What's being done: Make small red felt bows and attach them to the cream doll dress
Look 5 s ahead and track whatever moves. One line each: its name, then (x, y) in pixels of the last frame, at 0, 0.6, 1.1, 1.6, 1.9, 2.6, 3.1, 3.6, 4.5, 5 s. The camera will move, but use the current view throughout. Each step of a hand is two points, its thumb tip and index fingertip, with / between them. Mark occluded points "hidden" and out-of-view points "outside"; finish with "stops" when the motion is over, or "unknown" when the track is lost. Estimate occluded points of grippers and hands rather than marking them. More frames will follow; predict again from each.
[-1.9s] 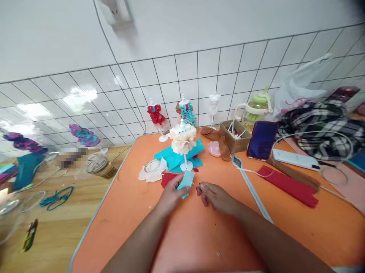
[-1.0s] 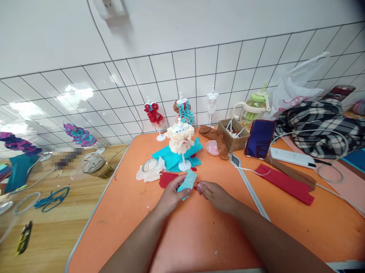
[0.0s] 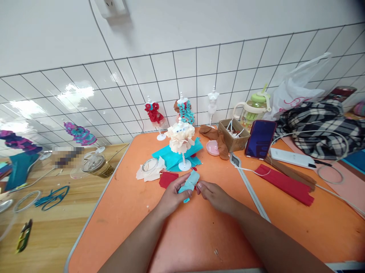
left hand: (194, 191)/(193, 173) (194, 193)/(196, 174) (194, 194)/(198, 177) (186, 188)/(189, 170) (186, 187)/(185, 166) (188, 188)/(186, 166) (187, 187)/(186, 166) (188, 188)/(186, 166) (190, 184)/(190, 172) (191, 184)/(192, 176)

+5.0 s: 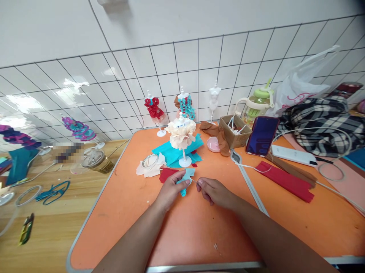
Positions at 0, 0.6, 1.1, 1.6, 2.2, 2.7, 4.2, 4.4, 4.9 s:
turquoise fabric strip: (184, 180) (186, 184) (187, 184) (186, 183) (173, 180) (162, 178) stops
small black-handled snips: (196, 181) (197, 182) (196, 182) (201, 176) (214, 171) (203, 177) (206, 176) (206, 177) (202, 175)
small light blue fabric piece: hidden (194, 175) (194, 175) (193, 172) (207, 176) (201, 187) (198, 182) (194, 178) (181, 169)
left hand: (191, 180)/(192, 172) (195, 185)/(197, 174) (196, 185)/(197, 174) (194, 184)/(194, 171) (183, 176)/(182, 169) (193, 183)/(193, 181) (185, 173)/(186, 171) (193, 179)/(199, 187) (182, 172)/(183, 169)
right hand: (200, 179)/(199, 192) (199, 181)/(200, 191) (198, 181)/(201, 191) (203, 177)/(207, 185) (209, 176)/(211, 174) (204, 190)/(204, 188) (199, 181)/(199, 181) (198, 183)/(195, 170) (201, 177)/(196, 180)

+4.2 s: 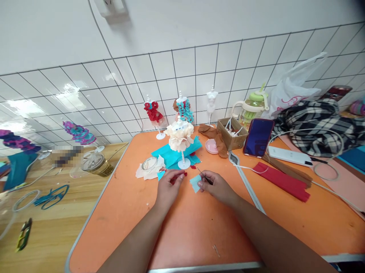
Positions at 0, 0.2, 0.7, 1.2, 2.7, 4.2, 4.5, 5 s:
small black-handled snips: (204, 177) (204, 178) (200, 176) (194, 185) stops
small light blue fabric piece: (196, 184) (193, 180) (179, 171) (180, 172) (183, 172) (185, 178) stops
left hand: (183, 175)/(185, 173) (191, 180)/(198, 189) (181, 174)/(182, 171) (187, 178)/(183, 171) (184, 176)/(182, 168) (185, 178)/(174, 165) stops
right hand: (198, 183)/(198, 183) (197, 184)/(193, 172) (199, 179)/(194, 181) (197, 182)/(193, 192) (196, 184)/(197, 194) (193, 183)/(192, 193) stops

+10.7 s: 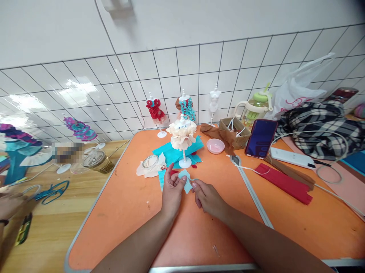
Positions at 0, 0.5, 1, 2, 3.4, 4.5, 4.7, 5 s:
small light blue fabric piece: (186, 181) (187, 181) (188, 181) (189, 182) (190, 184) (191, 187) stops

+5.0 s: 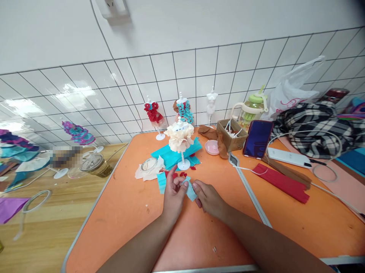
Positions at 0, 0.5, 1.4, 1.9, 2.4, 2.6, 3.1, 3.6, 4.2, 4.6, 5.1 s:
small black-handled snips: hidden hidden hidden (206, 176) (222, 181) stops
small light blue fabric piece: (190, 190) (190, 189) (190, 188) (191, 184) (210, 178) (214, 177) (222, 174) stops
small red felt bow: (183, 174) (183, 174) (183, 174) (183, 174) (183, 174) (184, 175) (191, 181) (195, 186) stops
left hand: (188, 181)/(176, 166) (187, 181)/(177, 166) (187, 181)/(177, 167) (187, 179)/(184, 174) (180, 174)/(183, 171) (180, 173)/(181, 174) (190, 183)/(190, 183) (194, 184)/(193, 186) (194, 183)/(193, 185) (195, 188)/(195, 187) (194, 183)/(192, 184)
right hand: (194, 184)/(196, 197) (193, 184)/(194, 196) (197, 180)/(195, 190) (210, 176)/(209, 173) (211, 173)/(208, 174) (217, 171)/(213, 163) (195, 182)/(194, 180) (197, 184)/(193, 189) (196, 185)/(196, 186) (196, 188)/(194, 192) (195, 185)/(194, 185)

